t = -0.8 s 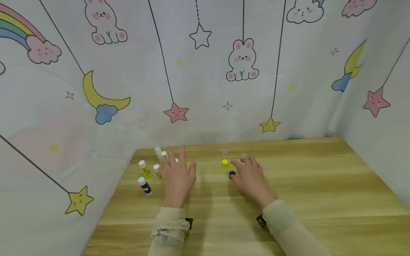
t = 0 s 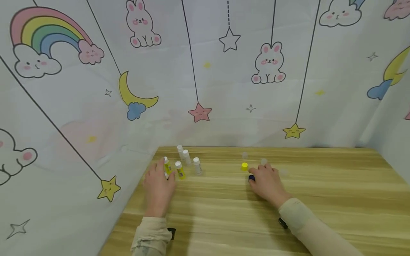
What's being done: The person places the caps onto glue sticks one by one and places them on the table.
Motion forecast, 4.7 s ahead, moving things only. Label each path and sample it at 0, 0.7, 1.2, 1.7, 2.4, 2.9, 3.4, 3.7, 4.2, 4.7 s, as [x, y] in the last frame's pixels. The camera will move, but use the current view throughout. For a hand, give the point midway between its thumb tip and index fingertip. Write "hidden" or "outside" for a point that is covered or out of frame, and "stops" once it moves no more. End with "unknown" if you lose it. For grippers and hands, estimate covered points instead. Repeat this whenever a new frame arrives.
black-labelled glue stick: [166, 174] [152, 182] [152, 182] [151, 183] [149, 178] [165, 177] [195, 179] [210, 179] [227, 179] [229, 177]
dark blue cap: [252, 178] [250, 178] [250, 178] [249, 178] [251, 173] [259, 168] [267, 166] [269, 163] [270, 160] [264, 158]
left hand: [167, 165] [162, 175] [164, 179] [165, 180] [165, 173] [180, 167] [199, 165] [208, 165] [218, 163] [221, 164]
right hand: [245, 175] [244, 176] [244, 178] [244, 179] [244, 173] [254, 168] [261, 166] [262, 163] [263, 159] [258, 159]

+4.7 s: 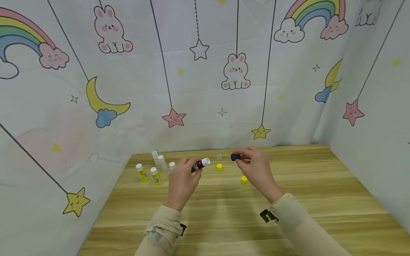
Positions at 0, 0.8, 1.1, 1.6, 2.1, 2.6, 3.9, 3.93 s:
black-labelled glue stick: [200, 165] [207, 166] [210, 166] [212, 167] [213, 167] stops
dark blue cap: [235, 156] [230, 158] [229, 159] [225, 162] [223, 164] [224, 166] stops
left hand: [197, 165] [204, 166] [207, 166] [208, 168] stops
right hand: [230, 157] [225, 157] [224, 158] [221, 161] [219, 162] [219, 164] stops

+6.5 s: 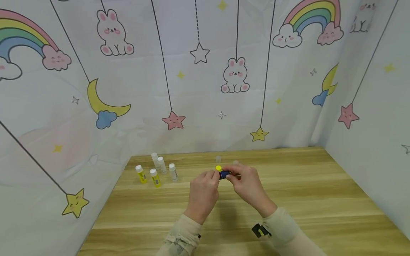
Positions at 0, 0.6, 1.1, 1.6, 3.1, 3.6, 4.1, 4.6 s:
black-labelled glue stick: [220, 176] [220, 176] [220, 175] [224, 169] [270, 173] [284, 177] [299, 179] [315, 185]
dark blue cap: [225, 174] [224, 175] [224, 174] [230, 166] [277, 166] [290, 170] [305, 171] [320, 175]
left hand: [213, 175] [211, 176] [211, 175] [220, 171] [177, 151] [161, 156] [153, 162] [153, 163]
right hand: [221, 172] [219, 172] [218, 171] [224, 165] [270, 166] [283, 169] [297, 171] [312, 175]

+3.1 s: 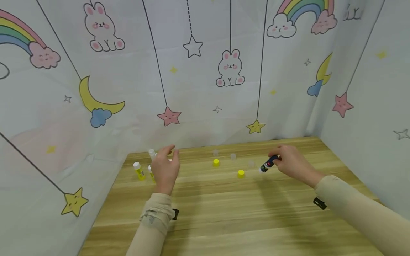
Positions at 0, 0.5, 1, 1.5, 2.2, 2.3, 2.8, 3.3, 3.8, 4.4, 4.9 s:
black-labelled glue stick: [267, 166] [280, 169] [295, 171] [310, 175] [319, 178] stops
dark blue cap: [274, 159] [286, 161] [301, 162] [316, 165] [323, 169] [323, 169] [323, 168] hidden hidden hidden hidden
left hand: [174, 147] [158, 153] [150, 158] [151, 160] [150, 164] [150, 164] [152, 168] [153, 169] [152, 169] [151, 168] [153, 166]
right hand: [266, 158] [279, 161] [293, 162] [308, 165] [315, 169] [315, 169] [314, 168] [308, 158] [300, 155] [289, 156] [278, 157]

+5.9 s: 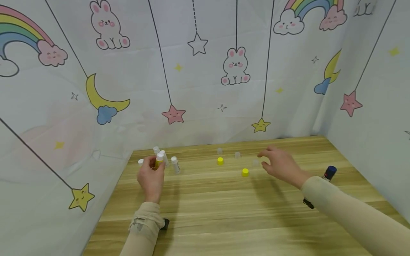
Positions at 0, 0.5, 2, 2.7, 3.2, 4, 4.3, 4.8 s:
yellow glue stick: [159, 161] [161, 160] [172, 161] [175, 162] [179, 162] [185, 162] [187, 162] [191, 163]
yellow cap: [245, 172] [245, 172] [243, 171] [243, 171] [242, 171] [240, 170] [239, 168] [236, 166]
left hand: [159, 159] [162, 157] [173, 158] [176, 158] [180, 160] [186, 159] [188, 160] [191, 161]
right hand: [255, 160] [249, 162] [238, 171] [237, 171] [237, 171] [235, 170] [234, 168] [231, 166]

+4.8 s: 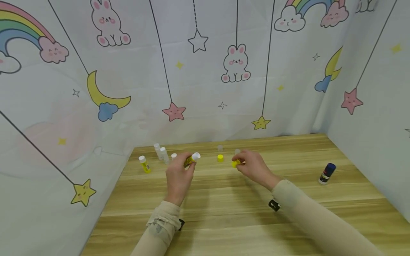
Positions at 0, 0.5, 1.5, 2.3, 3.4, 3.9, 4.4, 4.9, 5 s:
yellow glue stick: [191, 160] [193, 160] [199, 160] [204, 162] [210, 164] stops
yellow cap: [236, 164] [233, 162] [230, 159] [227, 156] [223, 159] stops
left hand: [191, 158] [194, 158] [199, 159] [203, 161] [208, 163] stops
right hand: [231, 163] [229, 162] [226, 158] [223, 155] [219, 157] [218, 158] stops

